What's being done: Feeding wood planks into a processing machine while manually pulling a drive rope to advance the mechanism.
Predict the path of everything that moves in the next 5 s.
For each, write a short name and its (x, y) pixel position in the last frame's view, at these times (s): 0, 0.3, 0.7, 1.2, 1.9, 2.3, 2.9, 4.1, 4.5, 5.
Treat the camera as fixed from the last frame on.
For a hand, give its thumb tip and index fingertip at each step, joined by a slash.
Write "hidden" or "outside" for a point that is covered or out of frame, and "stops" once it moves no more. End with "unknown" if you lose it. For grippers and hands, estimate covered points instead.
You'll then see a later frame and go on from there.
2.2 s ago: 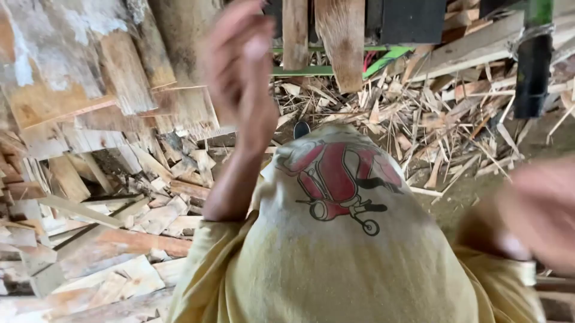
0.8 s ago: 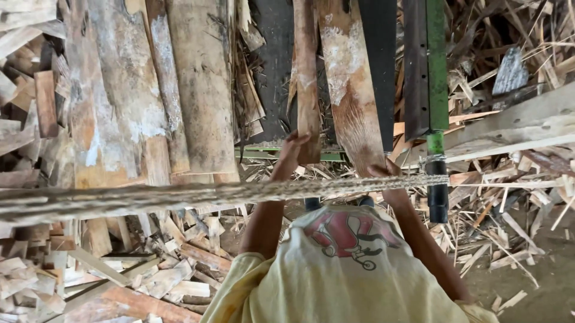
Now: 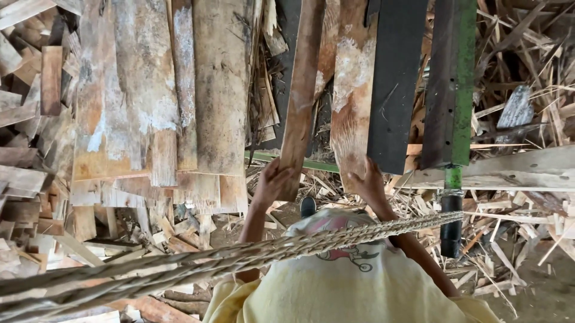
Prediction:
narrow brown wood strip: (304, 81) (316, 112) (351, 98) (391, 82) (262, 96) (271, 99) (277, 85) (274, 72) (275, 70) (278, 80)
wide wood plank with white patches: (354, 81) (367, 91) stops
green cutter blade lever with black handle: (453, 85) (453, 85) (453, 85) (480, 96) (456, 96) (458, 105) (460, 107) (442, 121) (436, 126) (442, 123)
braided rope: (243, 257) (243, 257) (243, 257) (243, 257) (243, 257) (243, 257) (243, 257) (353, 225) (329, 223) (319, 222)
left hand: (289, 171)/(289, 170) (273, 219)/(273, 214) (321, 138)/(305, 128) (330, 120)/(324, 123) (232, 122)/(231, 127) (268, 100)/(280, 100) (255, 96)/(258, 97) (258, 77)/(258, 78) (262, 77)/(263, 79) (272, 94)/(268, 91)
right hand: (350, 172)/(369, 154) (357, 174)/(368, 159) (392, 193)/(392, 187) (480, 201)/(456, 178) (440, 205)/(438, 185) (448, 220)/(457, 191) (450, 210)/(454, 189) (442, 212)/(447, 196) (423, 206)/(435, 197) (428, 215)/(438, 201)

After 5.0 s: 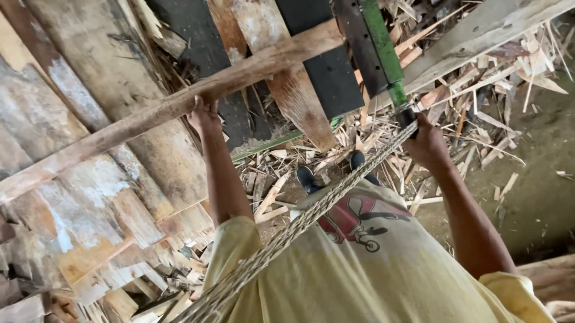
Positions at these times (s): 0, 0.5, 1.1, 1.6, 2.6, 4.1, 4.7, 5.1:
narrow brown wood strip: (171, 108) (200, 99) (280, 113) (281, 123) (324, 47) (330, 47) (335, 49) (340, 57)
green cutter blade lever with black handle: (372, 45) (373, 22) (358, 37) (359, 50) (376, 42) (363, 43) (367, 45) (374, 53)
braided rope: (301, 224) (193, 248) (276, 214) (303, 221) (222, 230) (242, 233) (250, 240) (261, 241)
left hand: (194, 98)/(189, 96) (237, 116)/(224, 112) (332, 173)/(329, 167) (324, 167)/(319, 158) (341, 104)/(317, 82) (337, 80)/(315, 56) (336, 74)/(316, 50) (334, 74)/(317, 49)
right hand: (406, 137)/(409, 117) (400, 137)/(407, 121) (386, 137)/(388, 119) (385, 138)/(386, 123) (397, 134)/(401, 109) (389, 131)/(396, 107) (393, 127)/(398, 106) (398, 129)/(405, 103)

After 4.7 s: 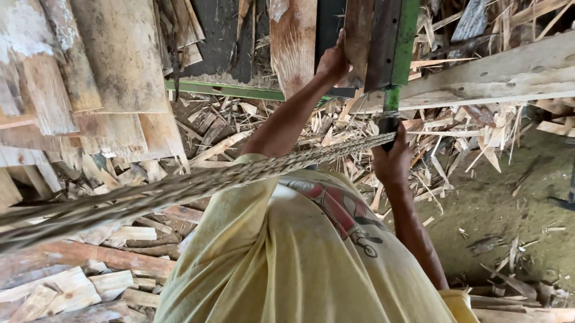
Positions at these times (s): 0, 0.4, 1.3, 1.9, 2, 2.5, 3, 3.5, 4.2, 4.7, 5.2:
narrow brown wood strip: (358, 36) (357, 47) (357, 33) (356, 20) (350, 17) (355, 17) (370, 18) (362, 13) (364, 23) (361, 37) (360, 42)
green cutter blade lever with black handle: (396, 45) (397, 58) (391, 45) (399, 35) (400, 33) (408, 29) (408, 26) (404, 26) (401, 38) (395, 52) (400, 58)
braided rope: (202, 182) (207, 199) (204, 204) (210, 209) (208, 203) (201, 191) (203, 166) (203, 184) (214, 186) (212, 194) (256, 202)
left hand: (346, 62)/(340, 26) (343, 61)/(341, 26) (339, 56)/(341, 27) (335, 60)/(336, 29) (331, 63)/(328, 34) (331, 68)/(343, 76) (349, 83)/(345, 53) (345, 61)/(345, 29) (346, 48)/(351, 17) (346, 45)/(349, 15) (349, 49)/(348, 18)
right hand: (377, 137)/(391, 119) (380, 141)/(398, 120) (374, 139)/(391, 120) (379, 145)/(397, 123) (378, 145)/(397, 122) (387, 144)/(406, 121) (385, 143)/(405, 120) (386, 144)/(406, 120) (384, 137)/(406, 115) (378, 140)/(403, 115) (388, 137)/(411, 114)

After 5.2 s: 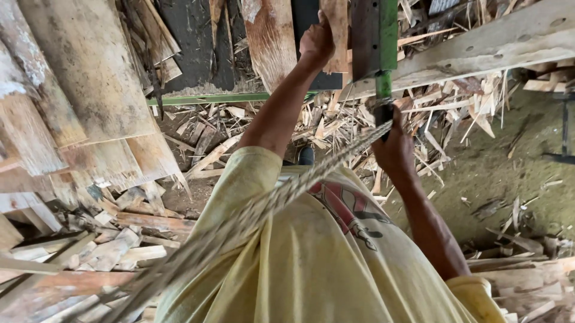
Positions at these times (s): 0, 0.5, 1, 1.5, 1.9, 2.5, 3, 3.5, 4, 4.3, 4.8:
narrow brown wood strip: (335, 29) (340, 31) (307, 16) (289, 24) (180, 63) outside hidden hidden hidden hidden hidden
wide wood plank with white patches: (270, 31) (270, 31) (270, 31) (270, 31) (270, 31) (270, 31) (270, 31) (270, 31) (286, 47) (302, 41) (321, 25)
green cutter blade lever with black handle: (378, 40) (368, 51) (374, 20) (368, 8) (390, 8) stops
braided rope: (252, 215) (231, 209) (195, 283) outside hidden hidden hidden hidden outside stops
left hand: (325, 38)/(318, 5) (328, 52)/(326, 14) (304, 79)/(300, 53) (295, 97)/(293, 91) (239, 154)/(240, 153) outside (119, 194)/(120, 183) (215, 199)/(215, 187) (280, 125)/(271, 101) (309, 96)/(294, 83) (313, 70)/(300, 57)
right hand: (376, 128)/(396, 102) (361, 130)/(372, 117) (364, 138)/(380, 119) (367, 129)/(375, 112) (330, 154)/(325, 144) (222, 176)/(218, 161) (244, 160)/(250, 144) (277, 132)/(285, 102) (317, 163)/(319, 138) (317, 178)/(315, 153) (326, 160)/(327, 141)

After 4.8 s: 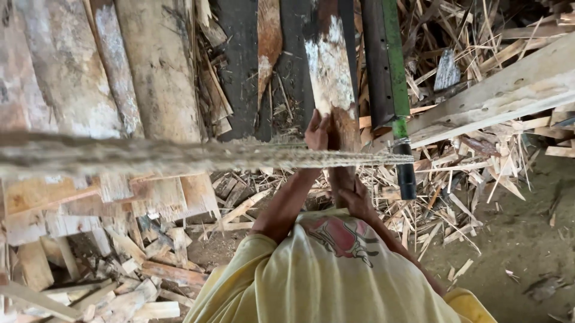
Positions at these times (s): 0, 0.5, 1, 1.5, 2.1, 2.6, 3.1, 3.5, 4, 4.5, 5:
wide wood plank with white patches: (331, 81) (334, 86) (329, 91) (334, 99) (342, 94) (341, 101) (340, 108) (342, 107) stops
green cutter blade lever with black handle: (388, 61) (388, 61) (388, 61) (374, 75) (370, 74) (367, 81) (369, 92) stops
braided rope: (207, 157) (207, 157) (207, 157) (209, 203) (200, 210) (207, 221) (248, 235) (265, 240) (267, 242) (296, 238) (276, 242)
left hand: (326, 116)/(315, 109) (336, 148)/(332, 147) (329, 158)/(326, 149) (332, 163)/(327, 154) (342, 157)/(336, 155) (343, 158)/(336, 158) (343, 159)/(336, 160) (343, 157)/(336, 158) (344, 155)/(342, 159) (340, 144)/(341, 147) (339, 144)/(341, 148)
right hand: (340, 193)/(340, 176) (333, 192)/(343, 168) (376, 184)/(379, 164) (376, 181)/(381, 161) (372, 180)/(378, 160) (370, 183)/(377, 165) (375, 183)/(380, 164) (375, 183)/(380, 164) (372, 184)/(379, 166) (377, 186)/(386, 164) (377, 190)/(387, 170)

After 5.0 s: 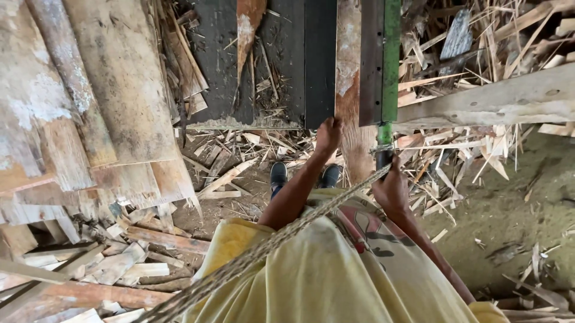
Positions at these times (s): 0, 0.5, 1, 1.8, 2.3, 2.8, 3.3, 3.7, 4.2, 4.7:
wide wood plank with white patches: (349, 67) (347, 64) (349, 67) (348, 70) (352, 83) (353, 75) (352, 70) (352, 51) (349, 58) (347, 62)
green cutter blade lever with black handle: (383, 63) (382, 63) (385, 63) (381, 67) (390, 82) (393, 70) (391, 65) (391, 65) (395, 65) (380, 74)
braided rope: (270, 244) (277, 247) (279, 251) (242, 251) (279, 249) (291, 244) (314, 242) (314, 242) (322, 238) (282, 244)
left hand: (340, 117)/(341, 121) (340, 117)/(338, 118) (335, 118)/(335, 88) (335, 118)/(337, 89) (346, 122)/(337, 87) (341, 118)/(337, 88) (346, 117)/(337, 85) (345, 90)/(333, 58) (340, 80)/(330, 47) (336, 76)/(331, 48)
right hand: (377, 176)/(391, 154) (374, 170)/(385, 151) (379, 170)/(393, 151) (378, 170)/(392, 153) (390, 173)/(404, 149) (398, 171)/(404, 150) (372, 162)/(372, 162) (375, 142)/(374, 143) (400, 169)/(394, 145) (377, 160)/(395, 142)

